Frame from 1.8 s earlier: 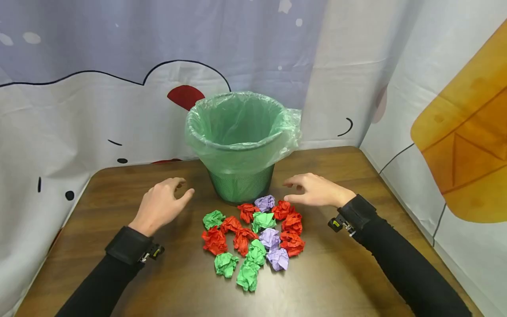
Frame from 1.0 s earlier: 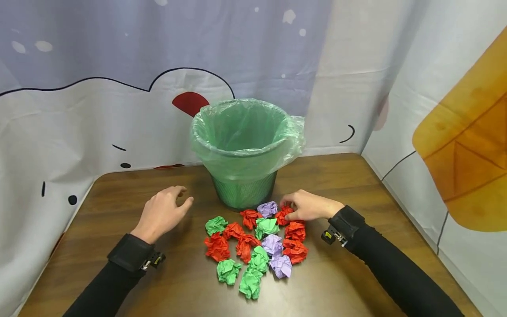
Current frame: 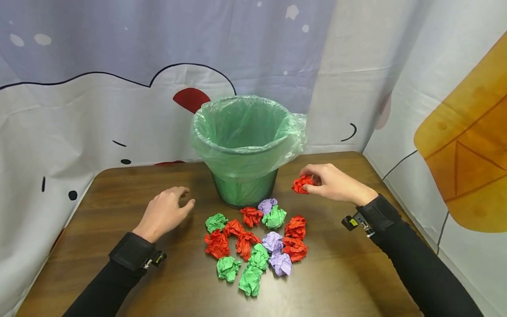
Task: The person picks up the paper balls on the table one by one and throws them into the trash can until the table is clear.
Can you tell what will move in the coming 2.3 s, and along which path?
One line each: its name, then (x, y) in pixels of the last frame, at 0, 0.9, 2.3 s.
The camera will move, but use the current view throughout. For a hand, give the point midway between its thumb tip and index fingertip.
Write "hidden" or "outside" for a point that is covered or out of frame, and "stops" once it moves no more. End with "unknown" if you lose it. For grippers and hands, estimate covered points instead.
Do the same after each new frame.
red crumpled paper ball: (303, 183) (327, 128) hidden
left hand: (190, 194) (193, 197) (199, 204)
right hand: (299, 182) (322, 127) (275, 115)

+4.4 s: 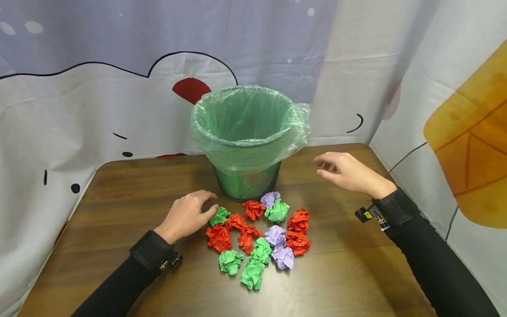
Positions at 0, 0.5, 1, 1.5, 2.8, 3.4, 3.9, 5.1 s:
green crumpled paper ball: (219, 216) (220, 215) (219, 213) (211, 202) (175, 135) (189, 107) (211, 98) hidden
left hand: (215, 202) (222, 206) (221, 207) (213, 195) (169, 130) (183, 104) (207, 94) (189, 129)
right hand: (311, 168) (309, 172) (308, 174) (309, 176) (310, 182) (310, 186) stops

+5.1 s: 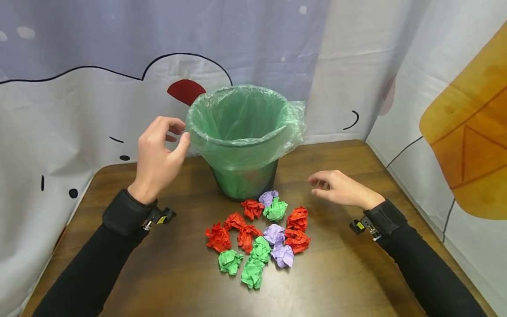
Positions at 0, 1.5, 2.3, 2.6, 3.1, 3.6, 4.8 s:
green crumpled paper ball: (276, 210) (276, 210) (275, 210) (276, 210) (278, 209) (282, 205) (292, 171)
left hand: (184, 131) (196, 173) (195, 174) (194, 175) (194, 175) (194, 174) (199, 178)
right hand: (306, 187) (290, 196) (269, 210) (268, 212) (270, 210) (276, 204) (285, 172)

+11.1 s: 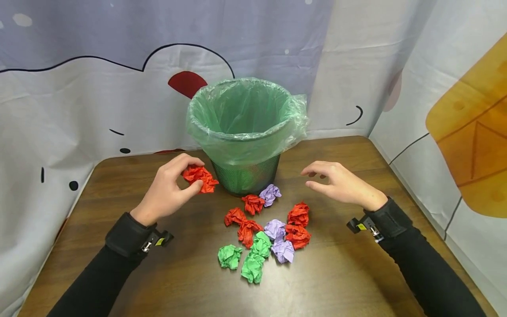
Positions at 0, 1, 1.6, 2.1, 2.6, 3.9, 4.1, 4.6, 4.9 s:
red crumpled paper ball: (200, 178) (184, 120) (219, 117) hidden hidden hidden hidden hidden hidden
left hand: (202, 174) (179, 114) (210, 94) (208, 107) (194, 122) (203, 172) (204, 173) (206, 176) (207, 178)
right hand: (300, 179) (299, 184) (300, 185) (300, 186) (299, 185) (284, 188) (280, 189) (269, 193) (267, 197)

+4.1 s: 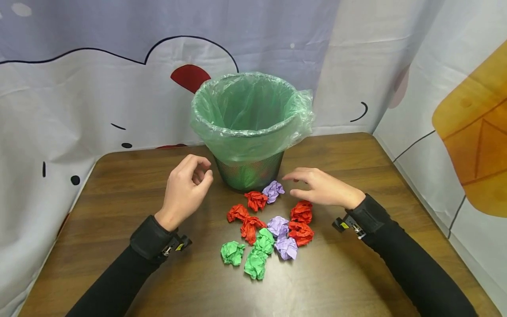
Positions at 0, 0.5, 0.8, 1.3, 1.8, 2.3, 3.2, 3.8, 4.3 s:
purple crumpled paper ball: (273, 191) (273, 191) (272, 192) (275, 194) (279, 196) (282, 188) (297, 168) (296, 122) (280, 90)
left hand: (207, 169) (210, 172) (210, 174) (211, 175) (211, 177) (213, 178) stops
right hand: (283, 186) (273, 190) (271, 194) (271, 196) (273, 197) (277, 190) (290, 172) (289, 126) (272, 95)

